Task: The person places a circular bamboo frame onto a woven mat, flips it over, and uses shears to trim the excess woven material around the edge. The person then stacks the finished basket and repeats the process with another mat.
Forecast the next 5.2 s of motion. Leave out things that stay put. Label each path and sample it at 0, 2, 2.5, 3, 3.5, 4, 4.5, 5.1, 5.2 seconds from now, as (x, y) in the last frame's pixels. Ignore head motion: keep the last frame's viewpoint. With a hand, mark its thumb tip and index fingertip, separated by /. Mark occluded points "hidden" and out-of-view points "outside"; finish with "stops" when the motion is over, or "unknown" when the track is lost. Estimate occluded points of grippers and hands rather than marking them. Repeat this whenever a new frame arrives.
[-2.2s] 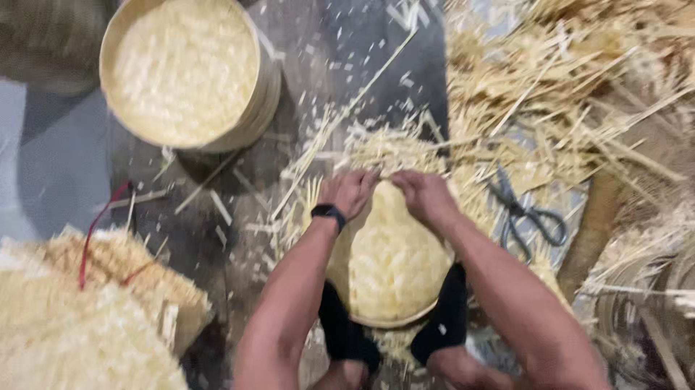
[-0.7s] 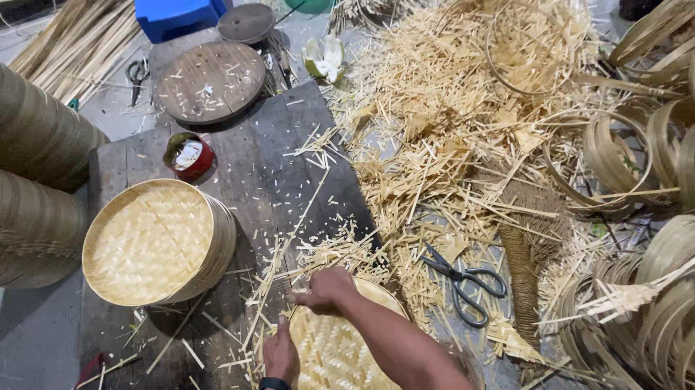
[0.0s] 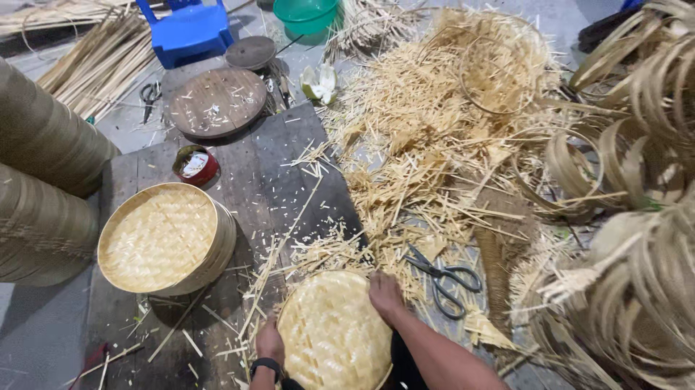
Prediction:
round wooden mold: hidden (323, 335) (351, 349) (340, 352) (336, 338) stops
large metal shears: (438, 275) (438, 275) (438, 275) (428, 293) (399, 307) (390, 302) (398, 302) (383, 295) (396, 302)
round woven bamboo basket: (335, 331) (323, 333) (351, 349) (340, 352) (336, 338) stops
left hand: (270, 309)/(279, 324) (317, 336)/(289, 325) (327, 350)/(291, 330) (371, 337)/(331, 309) (372, 342)/(351, 305) (370, 357)/(361, 313) (353, 376)/(369, 331) (372, 352)/(346, 323) (368, 359)/(347, 326)
right hand: (374, 272)/(378, 277) (325, 329)/(305, 300) (364, 323)/(359, 295) (446, 323)/(449, 311) (408, 324)/(415, 310) (401, 317)/(414, 309) (400, 320)/(411, 306) stops

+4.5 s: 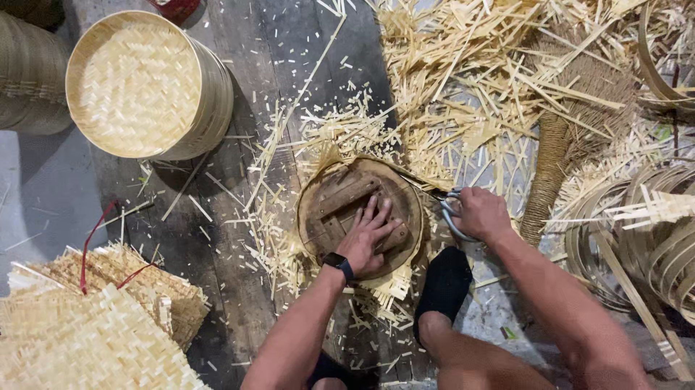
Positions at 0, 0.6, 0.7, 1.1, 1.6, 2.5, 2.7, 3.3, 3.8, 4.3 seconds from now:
large metal shears: (441, 196) (426, 182) (441, 193) (444, 192) (438, 186) (416, 184) (431, 188) (420, 182) stops
left hand: (376, 258)/(399, 221) (400, 239)/(376, 205) (394, 245)/(377, 208) (381, 258)/(382, 220) (393, 227)/(353, 198) (379, 261)/(379, 208) (361, 265)/(377, 215) (391, 231)/(356, 201) (375, 245)/(371, 209) (356, 268)/(369, 224)
right hand: (440, 211)/(458, 195) (445, 204)/(451, 187) (445, 204)/(456, 190) (453, 202)/(460, 191) (441, 198)/(456, 185) (425, 196)/(441, 184) (431, 199)/(447, 187) (425, 195)/(443, 183) (424, 195)/(439, 184) (423, 197)/(439, 191)

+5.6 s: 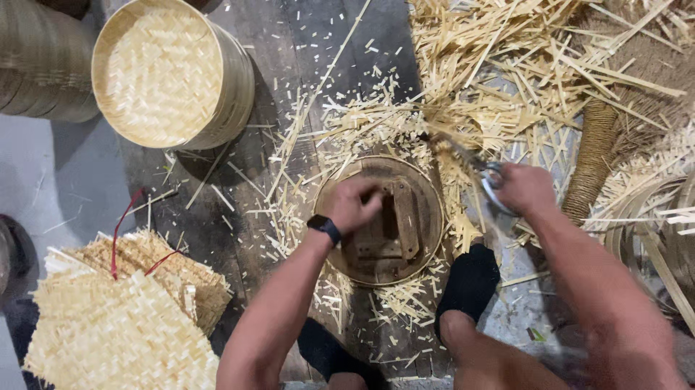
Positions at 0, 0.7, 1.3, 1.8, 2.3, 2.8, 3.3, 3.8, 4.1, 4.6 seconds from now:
round wooden mold: (379, 220) (375, 232) (379, 223) (385, 219) (384, 199) (377, 199) (414, 224) (424, 228) (433, 238) (392, 210)
large metal shears: (480, 167) (505, 168) stops
round woven bamboo basket: (379, 220) (376, 227) (380, 222) (382, 221) (380, 203) (380, 206) (415, 235) (428, 236) (367, 191) (332, 221)
left hand: (375, 197)/(379, 185) (414, 173)/(402, 172) (329, 187)/(322, 196) (324, 225)/(322, 232) (353, 251)/(356, 254) (355, 248)/(352, 244) (369, 252)/(356, 218) (419, 274)/(416, 250) (326, 202)/(307, 176) (259, 185)/(260, 178)
right hand: (489, 185)/(504, 183) (436, 218)/(441, 222) (438, 227)/(445, 227) (437, 238)/(445, 234) (436, 234)/(440, 229) (434, 216)/(450, 202) (476, 201)/(423, 184) (484, 218)/(447, 201) (495, 233)/(463, 220) (455, 220)/(437, 224)

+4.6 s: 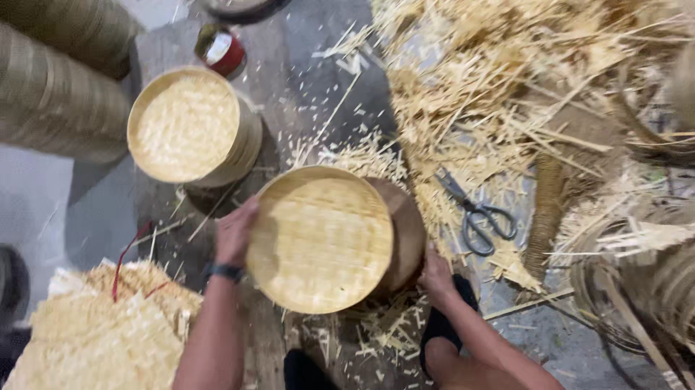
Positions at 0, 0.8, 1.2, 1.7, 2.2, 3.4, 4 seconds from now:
round woven bamboo basket: (319, 239) (354, 174) (139, 100) (150, 100) (164, 122) stops
square woven bamboo mat: (92, 349) (92, 349) (92, 349) (92, 349) (92, 379) (332, 224) (340, 209)
left hand: (255, 204)/(256, 200) (346, 245)/(355, 231) (201, 153)/(205, 137) (207, 149)/(209, 135) (207, 311)/(133, 316) (296, 245)/(285, 243) (334, 266)/(333, 259)
right hand: (432, 245)/(416, 250) (434, 259)/(428, 264) (429, 256)/(424, 266) (426, 249)/(420, 259) (390, 261)/(383, 275) (403, 231)/(416, 241) (350, 261)/(347, 228)

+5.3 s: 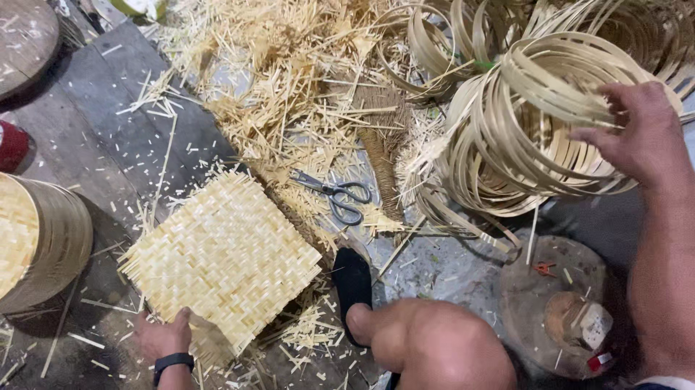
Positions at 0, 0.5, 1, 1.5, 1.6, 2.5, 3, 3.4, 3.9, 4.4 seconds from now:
square woven bamboo mat: (223, 263) (223, 263) (223, 263) (223, 263) (223, 263) (223, 263) (223, 263) (223, 263) (223, 263) (217, 235)
thin bamboo hoop: (581, 92) (633, 40) (291, 184) (257, 228) (258, 235) (258, 246) (257, 246) (263, 245) stops
left hand: (187, 310)/(143, 315) (169, 300)/(116, 311) (198, 224)/(216, 210) (128, 264)/(153, 271) (123, 264)/(146, 276) (210, 292)/(199, 288) (207, 289)/(201, 291) (213, 288)/(208, 291) (215, 288)/(210, 289) (222, 217)/(224, 213)
right hand: (580, 129)/(606, 106) (623, 93)/(629, 85) (331, 83)/(315, 89) (293, 155)/(279, 153) (291, 165)/(277, 165) (293, 214)/(289, 199) (297, 216)/(300, 207) (303, 217)/(306, 208) (297, 212)/(299, 200) (266, 311)/(249, 292)

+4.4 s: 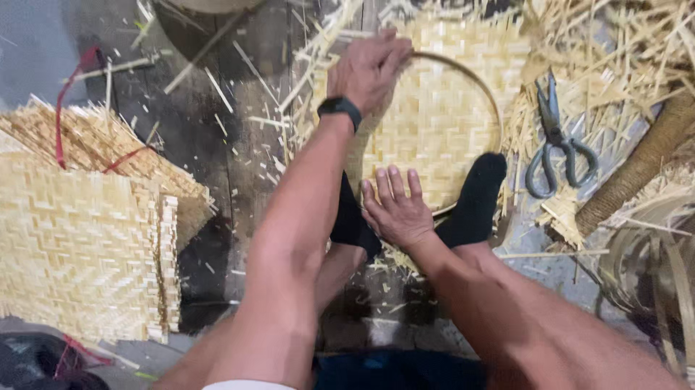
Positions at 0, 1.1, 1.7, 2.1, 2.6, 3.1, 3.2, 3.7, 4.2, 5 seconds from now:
round wooden mold: hidden hidden hidden hidden (414, 121) (408, 176) (407, 177) (421, 196) (408, 193) (406, 180)
large metal shears: (556, 139) (556, 139) (556, 139) (556, 139) (556, 139) (556, 139) (556, 139) (556, 139) (543, 152) (487, 191)
square woven bamboo mat: (418, 125) (407, 147) (401, 158) (401, 158) (415, 130) (411, 180) (410, 181) (424, 200) (412, 196) (411, 183)
thin bamboo hoop: (418, 135) (406, 149) (401, 160) (401, 160) (415, 124) (411, 180) (409, 181) (424, 200) (412, 196) (411, 183)
left hand: (403, 55)/(404, 46) (389, 53)/(377, 70) (319, 144)/(305, 133) (305, 138)/(300, 138) (280, 121)/(300, 108) (344, 150)/(311, 149) (395, 175)/(339, 160) (380, 198)/(377, 154) (445, 173)/(379, 146) (455, 189)/(434, 140)
right hand: (364, 211)/(364, 181) (474, 70)/(468, 100) (589, 177)/(597, 161) (535, 174)/(532, 186) (558, 127)/(513, 127) (488, 158)/(495, 137) (445, 167)/(458, 133) (436, 199)/(437, 162) (533, 177)/(565, 166) (487, 213)/(507, 204)

